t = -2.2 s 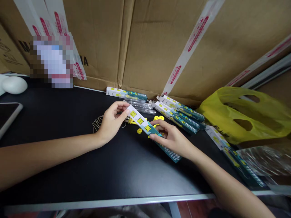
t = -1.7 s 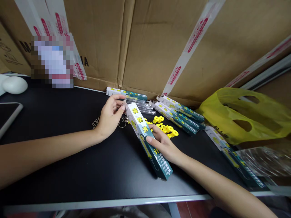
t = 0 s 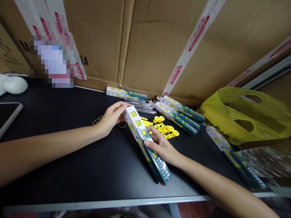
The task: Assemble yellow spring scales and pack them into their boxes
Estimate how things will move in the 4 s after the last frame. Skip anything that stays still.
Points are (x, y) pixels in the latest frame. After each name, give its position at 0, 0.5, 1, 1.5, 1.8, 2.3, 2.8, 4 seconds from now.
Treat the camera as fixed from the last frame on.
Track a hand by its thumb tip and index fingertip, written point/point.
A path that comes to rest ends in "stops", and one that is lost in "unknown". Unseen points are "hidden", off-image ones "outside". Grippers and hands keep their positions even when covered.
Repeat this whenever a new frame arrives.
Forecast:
white and teal product box: (145, 144) (145, 145) (145, 145) (145, 147) (145, 147) (145, 147) (146, 148) (133, 123)
left hand: (127, 106)/(131, 107) (121, 99)/(120, 93) (128, 103)/(131, 100) (128, 105)/(133, 104) (128, 108)/(134, 106) (129, 109)/(137, 108) (136, 115)/(138, 105) (119, 94)/(114, 95)
right hand: (144, 141)/(143, 134) (142, 142)/(142, 136) (142, 143)/(142, 137) (141, 146)/(142, 139) (140, 146)/(141, 139) (141, 146)/(142, 139) (141, 143)/(142, 137) (143, 157)/(141, 127)

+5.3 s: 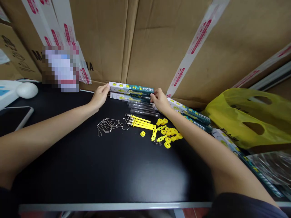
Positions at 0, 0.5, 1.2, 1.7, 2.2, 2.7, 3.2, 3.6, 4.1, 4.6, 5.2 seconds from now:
yellow plastic scale rod: (143, 127) (143, 127) (143, 127) (143, 127) (141, 126) (136, 133) (136, 135) (136, 135) (137, 133) (140, 141) (138, 142)
yellow plastic ring cap: hidden hidden hidden hidden hidden hidden hidden (168, 137) (172, 133) (150, 143) (147, 143)
left hand: (109, 86)/(112, 85) (111, 90)/(110, 85) (125, 127)/(124, 125) (125, 129)/(126, 128) (129, 132)/(138, 127) (130, 133)/(134, 130) (131, 135)/(134, 132) (131, 135)/(134, 132) (130, 134)/(135, 132) (132, 141)/(137, 139) (132, 143)/(137, 140)
right hand: (151, 94)/(151, 94) (151, 97)/(155, 94) (146, 133)/(148, 133) (149, 130)/(151, 128) (148, 128)/(148, 128) (165, 122)/(165, 124) (173, 139)/(169, 140) (172, 139)/(168, 139) (172, 137)/(167, 134) (151, 148)/(150, 144) (145, 148)/(146, 143)

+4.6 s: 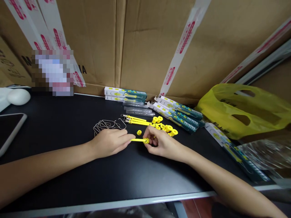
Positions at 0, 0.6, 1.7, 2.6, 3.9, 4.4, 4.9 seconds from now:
yellow plastic scale rod: (135, 140) (134, 141) (135, 141) (135, 138) (137, 151) (127, 134) (127, 138)
yellow plastic ring cap: (146, 140) (143, 141) (132, 141) (125, 139) hidden hidden hidden
metal wire hook: hidden hidden hidden hidden (116, 126) (132, 124) (133, 143)
left hand: (128, 141)/(133, 138) (129, 142)/(133, 139) (133, 146)/(135, 136) (127, 141)/(131, 139) (131, 151)/(136, 149) (129, 139)/(127, 137) (132, 140)/(127, 142)
right hand: (147, 146)/(146, 142) (141, 146)/(142, 142) (144, 146)/(144, 138) (165, 136)/(167, 137) (118, 126)/(118, 127) (132, 126)/(132, 125) (131, 145)/(133, 143)

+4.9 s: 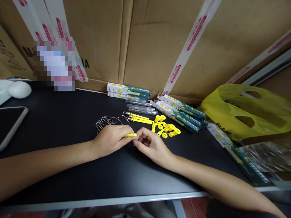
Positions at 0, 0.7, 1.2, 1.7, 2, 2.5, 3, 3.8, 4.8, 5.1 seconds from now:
yellow plastic scale rod: (130, 135) (129, 139) (133, 138) (132, 138) (132, 140) (131, 140) (132, 137) (129, 141) stops
metal wire hook: (136, 140) (135, 144) (136, 141) (136, 141) (136, 141) (135, 143) (134, 142) (135, 145) stops
left hand: (135, 138)/(130, 140) (135, 140)/(132, 144) (136, 139)/(132, 148) (135, 140)/(128, 148) (134, 142)/(131, 150) (135, 141)/(129, 149) (136, 139)/(130, 146) (135, 144)/(128, 148) (133, 144)/(129, 153) (134, 144)/(127, 151)
right hand: (134, 143)/(136, 141) (134, 146)/(138, 143) (136, 142)/(138, 139) (137, 142)/(139, 142) (137, 142)/(140, 143) (136, 145)/(140, 145) (138, 141)/(139, 147) (137, 142)/(141, 143) (136, 144)/(142, 143) (137, 143)/(141, 150)

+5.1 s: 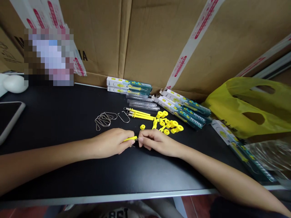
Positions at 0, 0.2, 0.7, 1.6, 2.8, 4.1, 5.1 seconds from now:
left hand: (135, 141)/(127, 148) (134, 142)/(127, 149) (135, 141)/(131, 149) (135, 140)/(133, 145) (133, 141)/(128, 148) (133, 142)/(130, 146) (132, 141)/(131, 148)
right hand: (138, 140)/(142, 147) (138, 142)/(140, 148) (137, 143)/(141, 140) (138, 143)/(143, 143) (138, 143)/(144, 144) (138, 140)/(145, 143) (138, 144)/(141, 145)

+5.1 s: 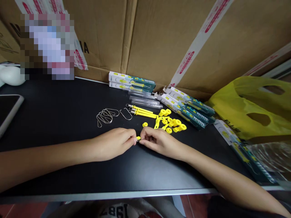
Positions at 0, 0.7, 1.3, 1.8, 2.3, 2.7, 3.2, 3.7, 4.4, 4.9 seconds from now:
left hand: (134, 139)/(133, 146) (136, 139)/(132, 149) (139, 138)/(135, 147) (137, 139)/(132, 146) (138, 139)/(136, 145) (136, 135)/(135, 140) (135, 140)/(133, 144) (135, 140)/(133, 144) (140, 140)/(145, 141) (142, 142)/(148, 127)
right hand: (140, 142)/(143, 143) (139, 141)/(145, 140) (140, 136)/(147, 136) (143, 139)/(146, 142) (142, 136)/(146, 141) (142, 137)/(147, 142) (140, 139)/(145, 142) (139, 137)/(145, 143) (144, 140)/(146, 144) (142, 143)/(144, 139)

